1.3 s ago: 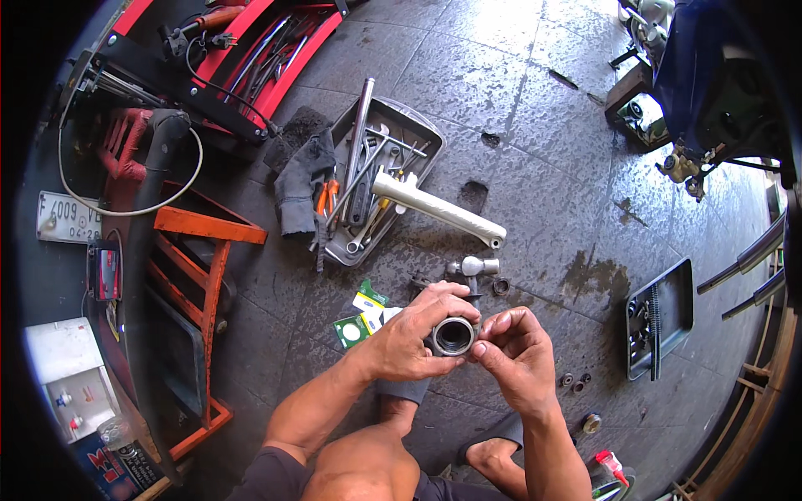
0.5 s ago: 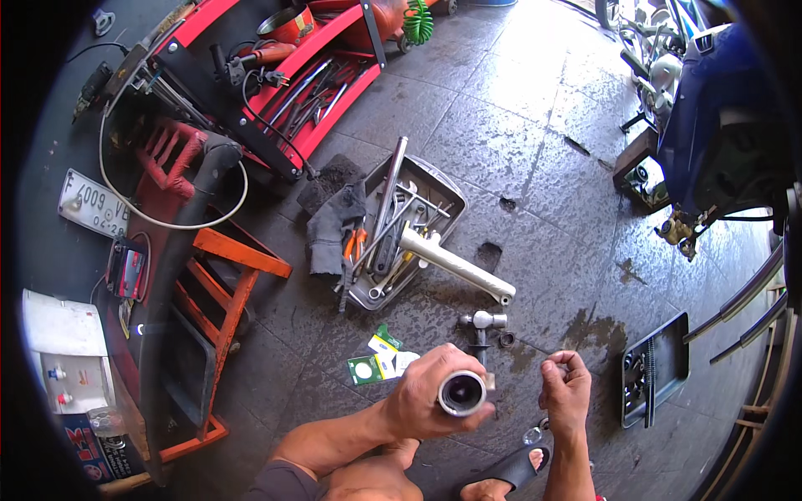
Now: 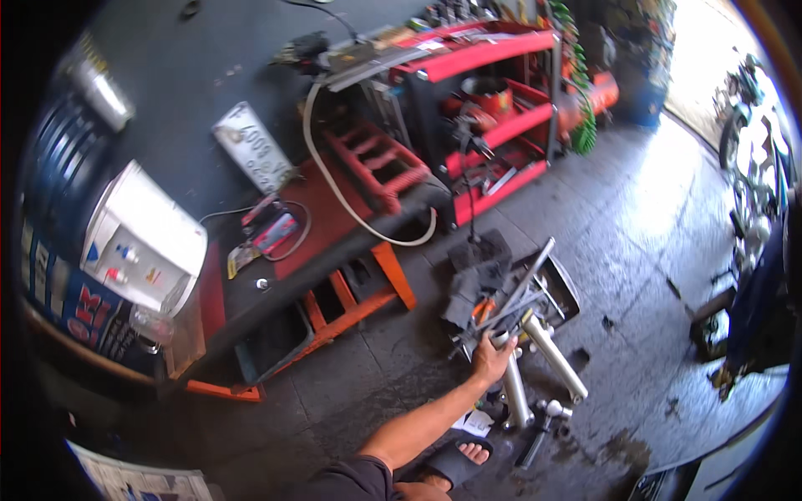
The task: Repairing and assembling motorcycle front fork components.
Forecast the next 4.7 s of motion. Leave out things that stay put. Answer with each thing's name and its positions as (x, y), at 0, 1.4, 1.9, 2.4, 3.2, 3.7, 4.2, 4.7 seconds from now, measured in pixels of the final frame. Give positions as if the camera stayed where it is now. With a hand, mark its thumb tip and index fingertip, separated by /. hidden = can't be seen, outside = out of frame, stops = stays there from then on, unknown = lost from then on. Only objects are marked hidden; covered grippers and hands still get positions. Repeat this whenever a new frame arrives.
silver fork lower leg with caliper mounting lugs: (514, 386) (504, 374) (504, 374) (504, 374) (504, 374) (504, 374) (497, 371) (527, 456)
left hand: (515, 338)/(493, 333) (353, 42)/(341, 48) (270, 74)/(266, 80) (393, 245)/(391, 233) (432, 429)/(430, 421) (446, 423)/(437, 415) (491, 321)/(464, 323) (532, 466)/(543, 452)

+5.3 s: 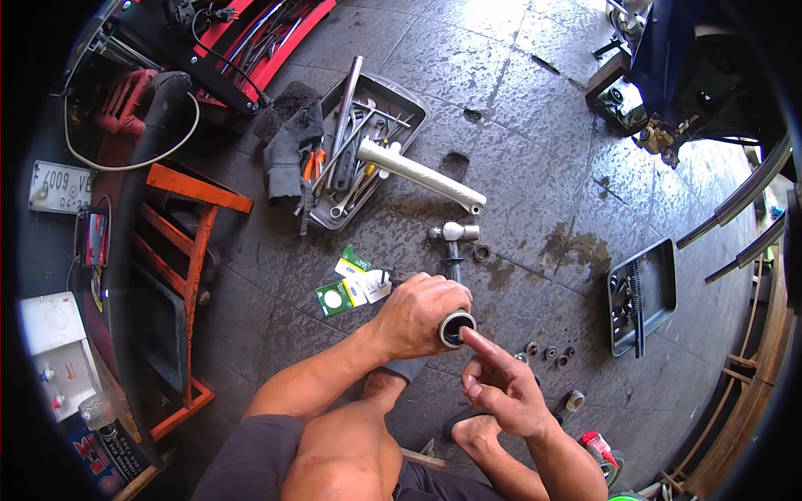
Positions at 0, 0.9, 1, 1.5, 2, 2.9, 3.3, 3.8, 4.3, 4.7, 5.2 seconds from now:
silver fork lower leg with caliper mounting lugs: (449, 324) (452, 332) (453, 332) (451, 330) (456, 323) (465, 311) (464, 311) (458, 306) (457, 303) (459, 312) (447, 304)
left hand: (465, 334)/(462, 312) (462, 335)/(464, 318) (468, 336)/(463, 317) (475, 334)/(461, 308) (468, 322)/(455, 301) (457, 338)/(484, 302) (454, 339)/(481, 305) (462, 329)/(474, 293) (470, 318)/(467, 284) (474, 325)/(470, 293) (464, 315)/(459, 284)
right hand: (470, 390)/(463, 330) (477, 382)/(466, 339) (471, 385)/(467, 342) (449, 392)/(443, 338) (472, 408)/(465, 324) (508, 340)/(478, 317) (497, 351)/(477, 318) (454, 376)/(457, 314) (470, 368)/(464, 314) (448, 359)/(459, 317) (488, 354)/(469, 302)

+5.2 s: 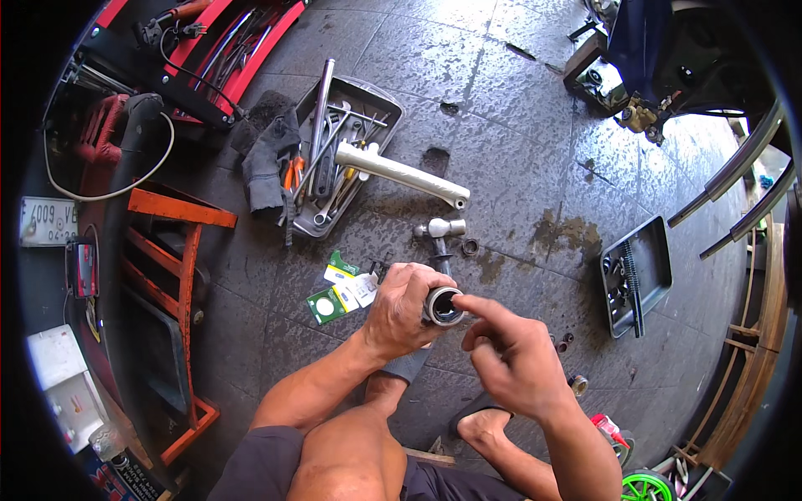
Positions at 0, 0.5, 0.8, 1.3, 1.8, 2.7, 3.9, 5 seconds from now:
silver fork lower leg with caliper mounting lugs: (437, 303) (441, 303) (441, 302) (438, 302) (351, 233) (311, 225) (343, 233) (343, 233)
plain silver fork lower leg: (402, 174) (402, 174) (402, 174) (402, 174) (402, 174) (402, 174) (435, 173) (514, 344)
left hand: (456, 312)/(448, 282) (461, 320)/(448, 284) (462, 315)/(450, 283) (460, 312)/(449, 281) (319, 181)/(301, 189) (276, 179)/(246, 187) (436, 151)/(423, 144) (540, 367)/(548, 341)
right hand: (484, 350)/(459, 300) (464, 355)/(457, 309) (454, 371)/(437, 305) (469, 356)/(454, 307) (598, 364)/(599, 343) (560, 398)/(567, 389) (605, 382)/(617, 363) (545, 404)/(543, 357)

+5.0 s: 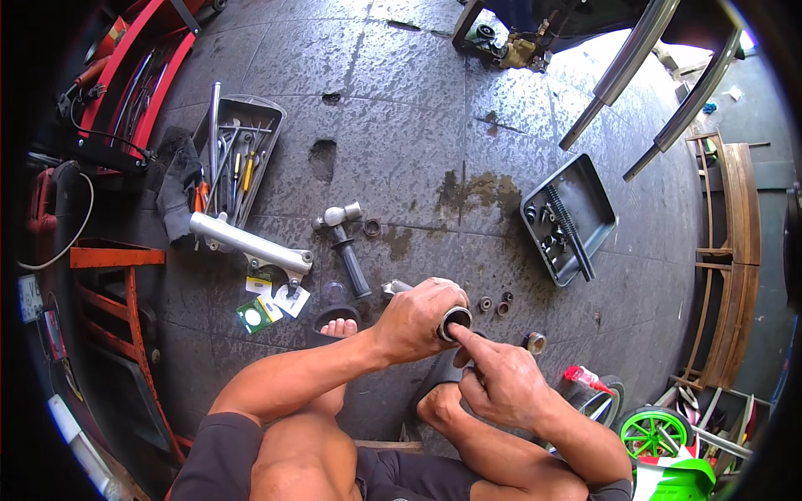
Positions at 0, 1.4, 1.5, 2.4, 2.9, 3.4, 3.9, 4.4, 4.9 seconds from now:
plain silver fork lower leg: (439, 316) (424, 311) (424, 311) (416, 316) (423, 319) (440, 318) (447, 318) (447, 315) (446, 308)
left hand: (464, 335)/(462, 305) (456, 317)/(451, 299) (456, 317)/(450, 299) (450, 324)/(450, 304) (458, 331)/(454, 310) (454, 349)/(474, 320) (453, 350)/(480, 322) (461, 335)/(474, 306) (471, 326)/(466, 285)
right hand: (474, 373)/(455, 324) (553, 357)/(550, 339) (550, 362)/(546, 345) (529, 348)/(534, 330) (546, 355)/(550, 337) (549, 373)/(538, 336) (491, 365)/(472, 331) (478, 364)/(460, 330) (511, 365)/(477, 303)

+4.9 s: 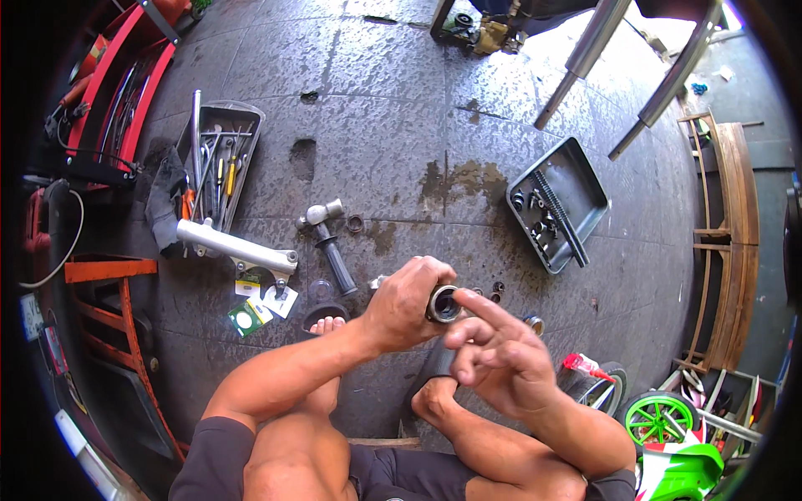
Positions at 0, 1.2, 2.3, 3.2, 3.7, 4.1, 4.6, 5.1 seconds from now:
plain silver fork lower leg: (432, 301) (437, 298) (428, 294) (433, 302) (426, 292) (412, 297) (393, 309) (401, 315)
left hand: (457, 318)/(448, 277) (442, 327)/(471, 286) (441, 322)/(457, 277) (437, 328)/(465, 288) (433, 319)/(453, 278) (429, 325)/(440, 278) (409, 341)/(416, 292) (414, 345)/(424, 298)
right hand: (495, 358)/(457, 295) (480, 329)/(471, 302) (472, 340)/(458, 297) (469, 344)/(456, 314) (451, 353)/(437, 299) (483, 337)/(460, 311) (478, 355)/(446, 329) (461, 366)/(426, 341)

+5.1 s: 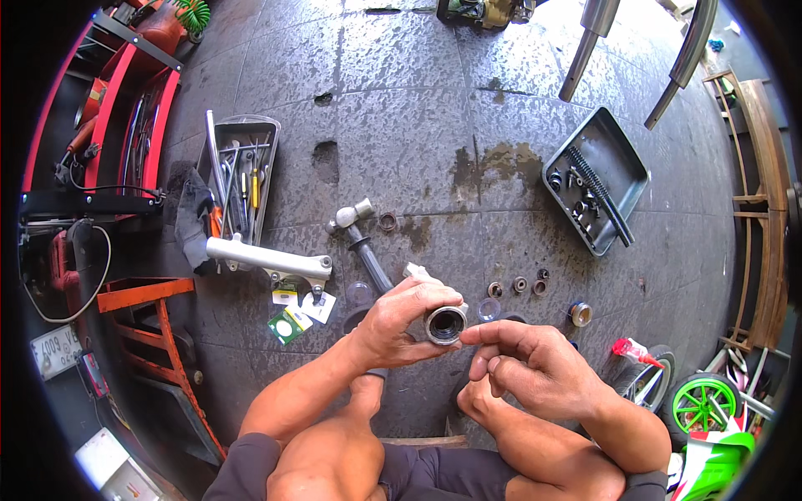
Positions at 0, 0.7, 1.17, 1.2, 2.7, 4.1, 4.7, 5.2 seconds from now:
plain silver fork lower leg: (437, 317) (442, 316) (441, 315) (440, 316) (438, 365) (443, 373) stops
left hand: (454, 347)/(460, 299) (450, 339)/(461, 295) (455, 338)/(461, 294) (454, 337)/(461, 294) (457, 387)/(453, 334) (457, 416)/(463, 349) (450, 418)/(464, 350) (456, 420)/(467, 353)
right hand: (501, 370)/(464, 344) (477, 378)/(446, 328) (481, 376)/(459, 322) (482, 379)/(459, 324) (488, 412)/(439, 363) (516, 388)/(495, 346) (514, 390)/(489, 349) (511, 391)/(488, 351)

